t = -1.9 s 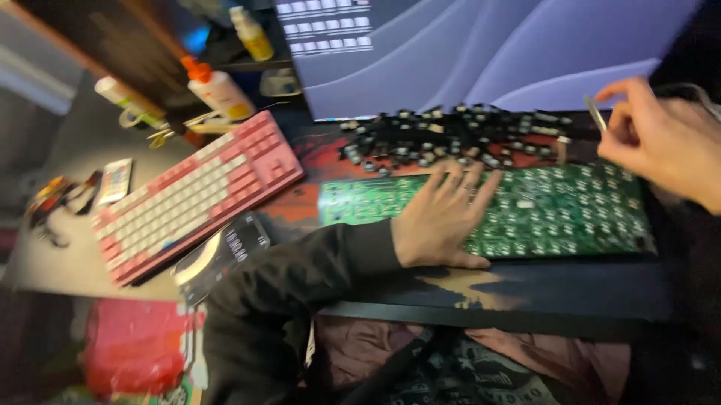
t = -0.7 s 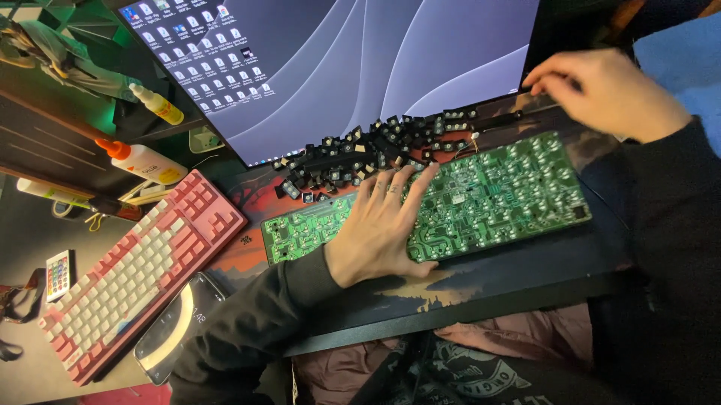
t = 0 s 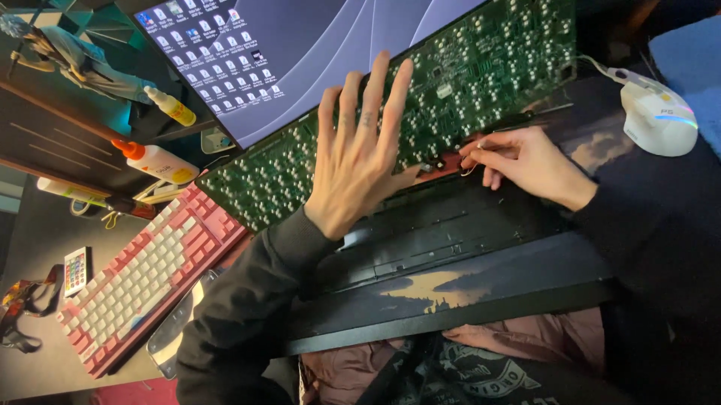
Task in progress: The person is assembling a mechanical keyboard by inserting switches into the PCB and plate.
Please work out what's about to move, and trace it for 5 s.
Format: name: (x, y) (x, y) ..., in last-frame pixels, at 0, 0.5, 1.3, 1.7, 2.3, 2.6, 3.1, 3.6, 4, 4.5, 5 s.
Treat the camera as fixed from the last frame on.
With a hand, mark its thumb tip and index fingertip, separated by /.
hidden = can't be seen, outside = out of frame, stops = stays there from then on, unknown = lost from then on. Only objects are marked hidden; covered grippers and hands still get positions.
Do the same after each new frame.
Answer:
keyboard circuit board with black plate and blue switches: (400, 113) (405, 134) (412, 153) (409, 155) stops
keyboard cable with small white connector: (478, 147) (468, 153) (471, 133) (467, 134) stops
left hand: (427, 163)/(404, 72) (410, 137)/(437, 97) (456, 155)/(466, 121) (455, 159)/(461, 125) (451, 160)/(463, 128) (448, 160)/(462, 130) (439, 156)/(462, 128) (438, 161)/(462, 131) (439, 162)/(463, 132) (442, 168)/(463, 134) (441, 173)/(458, 141)
right hand: (473, 156)/(460, 155) (466, 164)/(474, 154) (465, 145)/(476, 145) (469, 147)/(478, 144) (468, 148)/(478, 146) (468, 148)/(475, 142) (472, 149)/(478, 146) (469, 150)/(476, 146) stops

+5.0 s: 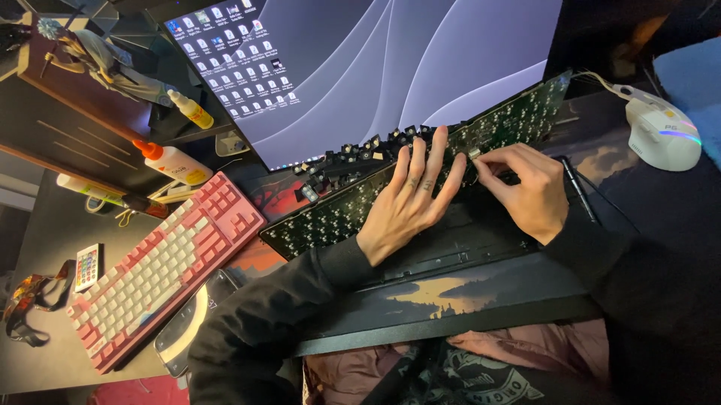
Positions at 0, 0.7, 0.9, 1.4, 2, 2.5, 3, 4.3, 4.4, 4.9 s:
left hand: (449, 185)/(466, 154) (448, 175)/(469, 145) (450, 175)/(469, 145) (450, 175)/(470, 146) (453, 174)/(468, 144) (447, 172)/(466, 143) (447, 175)/(465, 149) (435, 190)/(459, 146) (437, 190)/(459, 146) (447, 172)/(456, 146)
right hand: (478, 159)/(479, 161) (476, 156)/(482, 150) (473, 154)/(482, 150) (475, 154)/(483, 153) (473, 153)/(481, 150) (471, 153)/(480, 150) (469, 153)/(478, 149) (468, 153)/(477, 148) (470, 154)/(478, 147) (466, 160)/(468, 147)

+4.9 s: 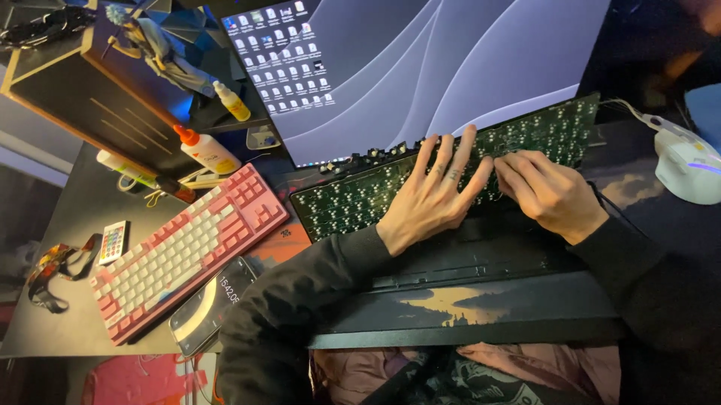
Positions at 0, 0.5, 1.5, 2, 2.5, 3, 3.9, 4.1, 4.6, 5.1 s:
keyboard circuit board with black plate and blue switches: (445, 171) (444, 171) (446, 171) (448, 171) (451, 171) (451, 170) (451, 210) (460, 241) (474, 249) (473, 248)
left hand: (476, 180)/(488, 155) (472, 181)/(483, 159) (473, 180)/(483, 162) (473, 181)/(485, 162) (472, 181)/(484, 159) (472, 180)/(485, 160) (447, 215)/(477, 189) (404, 250)/(416, 223) (402, 313)/(413, 236) (403, 315)/(403, 220)
right hand: (495, 170)/(497, 158) (493, 170)/(497, 159) (495, 168)/(501, 160) (499, 168)/(503, 158) (505, 169)/(504, 157) (505, 167)/(505, 156) (530, 198)/(529, 176) (539, 259)/(523, 215) (530, 298)/(476, 222) (520, 298)/(469, 222)

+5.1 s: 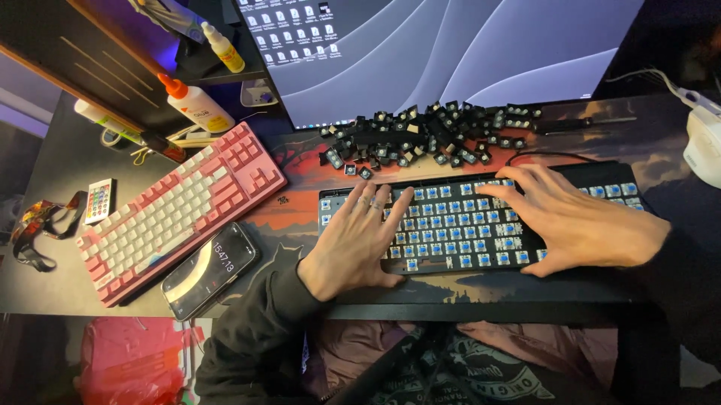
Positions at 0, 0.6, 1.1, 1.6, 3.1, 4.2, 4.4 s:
left hand: (403, 287)/(410, 188) (391, 276)/(397, 178) (390, 276)/(397, 178) (395, 269)/(397, 179) (414, 270)/(409, 189) (405, 267)/(411, 172) (401, 267)/(410, 169)
right hand: (526, 275)/(480, 194) (512, 269)/(470, 177) (508, 270)/(468, 179) (513, 267)/(471, 178) (522, 266)/(482, 178) (608, 202)/(597, 133) (667, 204)/(661, 160)

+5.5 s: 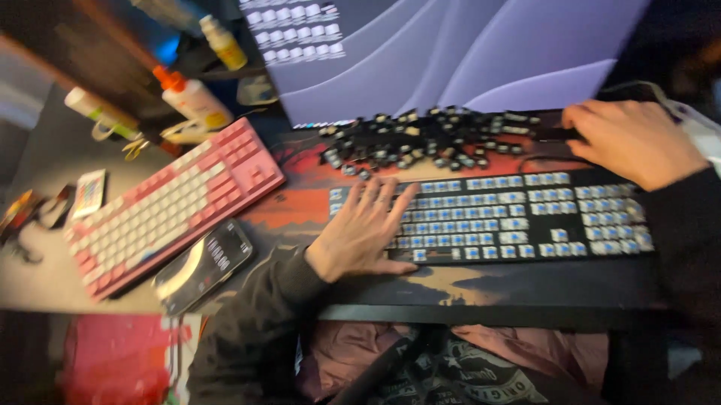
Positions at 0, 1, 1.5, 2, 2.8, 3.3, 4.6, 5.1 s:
black-handled screwdriver: (552, 133) (571, 141) (579, 144) (524, 161) (355, 149) (351, 151) (330, 174) (330, 182)
left hand: (417, 271)/(414, 183) (282, 203)/(280, 201) (273, 200)/(274, 196) (346, 194)/(342, 193) (344, 190)/(338, 194) (346, 192)/(338, 195) (351, 198)/(336, 182) (353, 188)/(346, 168)

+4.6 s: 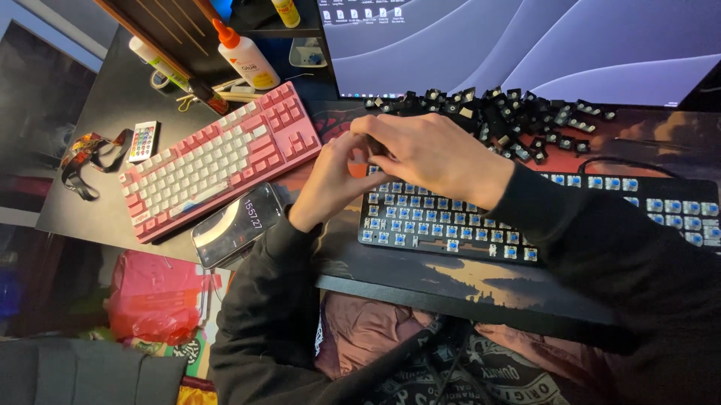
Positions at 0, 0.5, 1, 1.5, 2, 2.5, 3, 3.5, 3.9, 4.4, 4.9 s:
black-handled screwdriver: (377, 149) (378, 156) (381, 141) (385, 131) (386, 132) (389, 135) (383, 147) (390, 136) (387, 136) stops
left hand: (393, 176)/(380, 157) (398, 166)/(393, 144) (356, 160)/(382, 140) (304, 140)/(306, 114) (311, 151)/(314, 144) (304, 144)/(307, 140) (309, 146)/(304, 147) (310, 141)/(303, 131) (309, 139)/(300, 138) stops
right hand: (372, 157)/(359, 141) (358, 146)/(355, 135) (383, 107)/(348, 133) (397, 92)/(362, 121) (398, 94)/(362, 125) (396, 101)/(363, 128) (373, 112)/(357, 128) (371, 121)/(377, 119) (375, 114)/(374, 119) (397, 94)/(365, 115) (390, 96)/(364, 127)

